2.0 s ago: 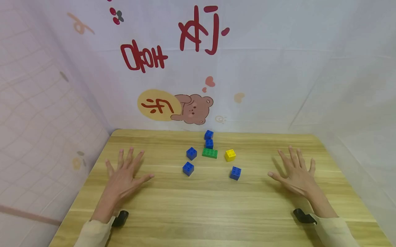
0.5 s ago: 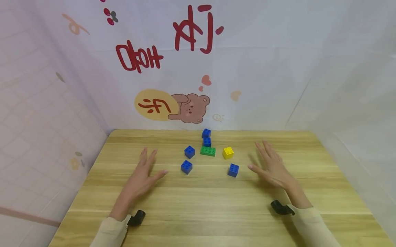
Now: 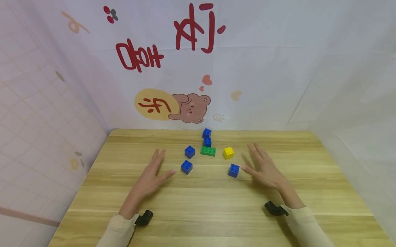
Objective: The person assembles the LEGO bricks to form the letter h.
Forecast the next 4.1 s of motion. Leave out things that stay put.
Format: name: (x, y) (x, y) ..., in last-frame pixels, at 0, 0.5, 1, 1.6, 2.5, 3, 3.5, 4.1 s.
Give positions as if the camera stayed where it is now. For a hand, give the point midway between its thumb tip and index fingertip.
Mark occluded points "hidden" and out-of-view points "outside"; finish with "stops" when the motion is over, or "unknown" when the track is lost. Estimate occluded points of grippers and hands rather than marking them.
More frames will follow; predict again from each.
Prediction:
blue square LEGO brick: (186, 167) (186, 167) (186, 167) (187, 166) (190, 166) (193, 166) (198, 165) (204, 166)
blue square LEGO brick: (234, 170) (234, 170) (234, 170) (234, 169) (232, 169) (230, 166) (227, 163) (224, 159)
left hand: (168, 160) (174, 159) (182, 162) (187, 167) (190, 168) (192, 168) (197, 167) (204, 167)
right hand: (246, 157) (239, 158) (234, 164) (232, 171) (230, 171) (227, 169) (225, 163) (222, 160)

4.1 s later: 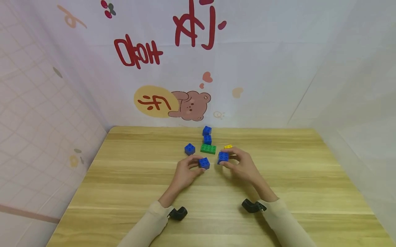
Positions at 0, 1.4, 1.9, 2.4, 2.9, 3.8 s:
blue square LEGO brick: (204, 164) (213, 168) (213, 168) (213, 170) (214, 169) (215, 166)
blue square LEGO brick: (223, 158) (215, 159) (215, 160) (214, 161) (215, 160) (216, 158)
left hand: (204, 165) (212, 165) (212, 166) (212, 166) (212, 165) (213, 163)
right hand: (222, 158) (213, 160) (213, 160) (212, 161) (213, 160) (215, 158)

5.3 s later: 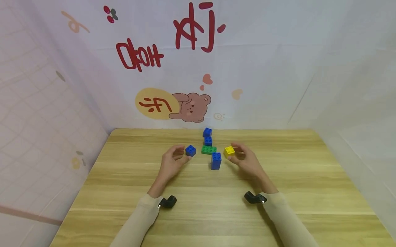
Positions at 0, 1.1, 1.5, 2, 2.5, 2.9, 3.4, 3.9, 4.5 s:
blue square LEGO brick: (191, 151) (190, 152) (191, 154) (192, 157) (193, 160) (194, 164) (195, 167) (197, 169) (201, 173)
yellow square LEGO brick: (230, 151) (230, 153) (230, 155) (230, 158) (230, 160) (230, 164) (227, 168) (223, 172) (218, 175)
left hand: (187, 153) (191, 153) (192, 155) (192, 158) (194, 162) (195, 166) (196, 169) (198, 171) (202, 176)
right hand: (230, 151) (228, 153) (229, 155) (229, 159) (228, 162) (227, 166) (225, 170) (221, 174) (215, 178)

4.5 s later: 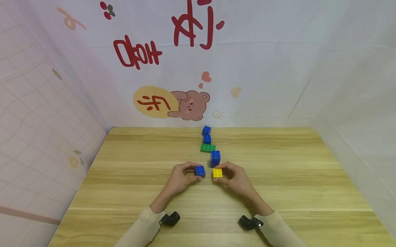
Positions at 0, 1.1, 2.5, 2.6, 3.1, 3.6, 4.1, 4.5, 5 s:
blue square LEGO brick: (200, 172) (201, 175) (204, 180) (204, 181) (204, 180) (203, 180) (203, 179) (202, 176) (202, 172)
yellow square LEGO brick: (217, 174) (209, 170) (203, 170) (203, 170) (203, 171) (202, 172) (202, 170) (201, 167) (201, 163)
right hand: (214, 176) (206, 172) (200, 173) (200, 173) (199, 174) (200, 174) (204, 170) (213, 159) (219, 149)

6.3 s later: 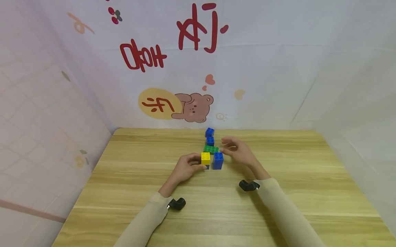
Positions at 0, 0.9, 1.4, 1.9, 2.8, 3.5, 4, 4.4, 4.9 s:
green rectangular LEGO brick: (211, 150) (211, 150) (214, 150) (215, 151) (222, 153) (226, 151) (225, 149) (221, 148) (217, 149)
left hand: (205, 163) (205, 164) (205, 164) (205, 165) (205, 164) (205, 164) (205, 164) (205, 161) (205, 155)
right hand: (222, 146) (217, 151) (219, 151) (220, 153) (226, 156) (231, 154) (229, 151) (226, 150) (221, 152)

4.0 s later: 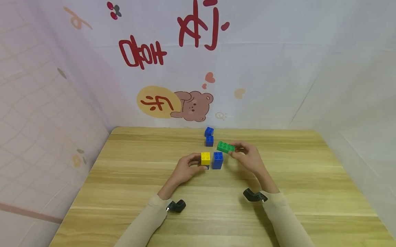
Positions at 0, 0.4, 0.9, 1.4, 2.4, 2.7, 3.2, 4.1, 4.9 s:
green rectangular LEGO brick: (226, 148) (222, 147) (218, 148) (213, 151) (210, 152) stops
left hand: (205, 163) (205, 160) (205, 153) (207, 152) (206, 154) stops
right hand: (230, 150) (226, 149) (221, 150) (216, 153) (213, 153) (213, 153) (213, 153) stops

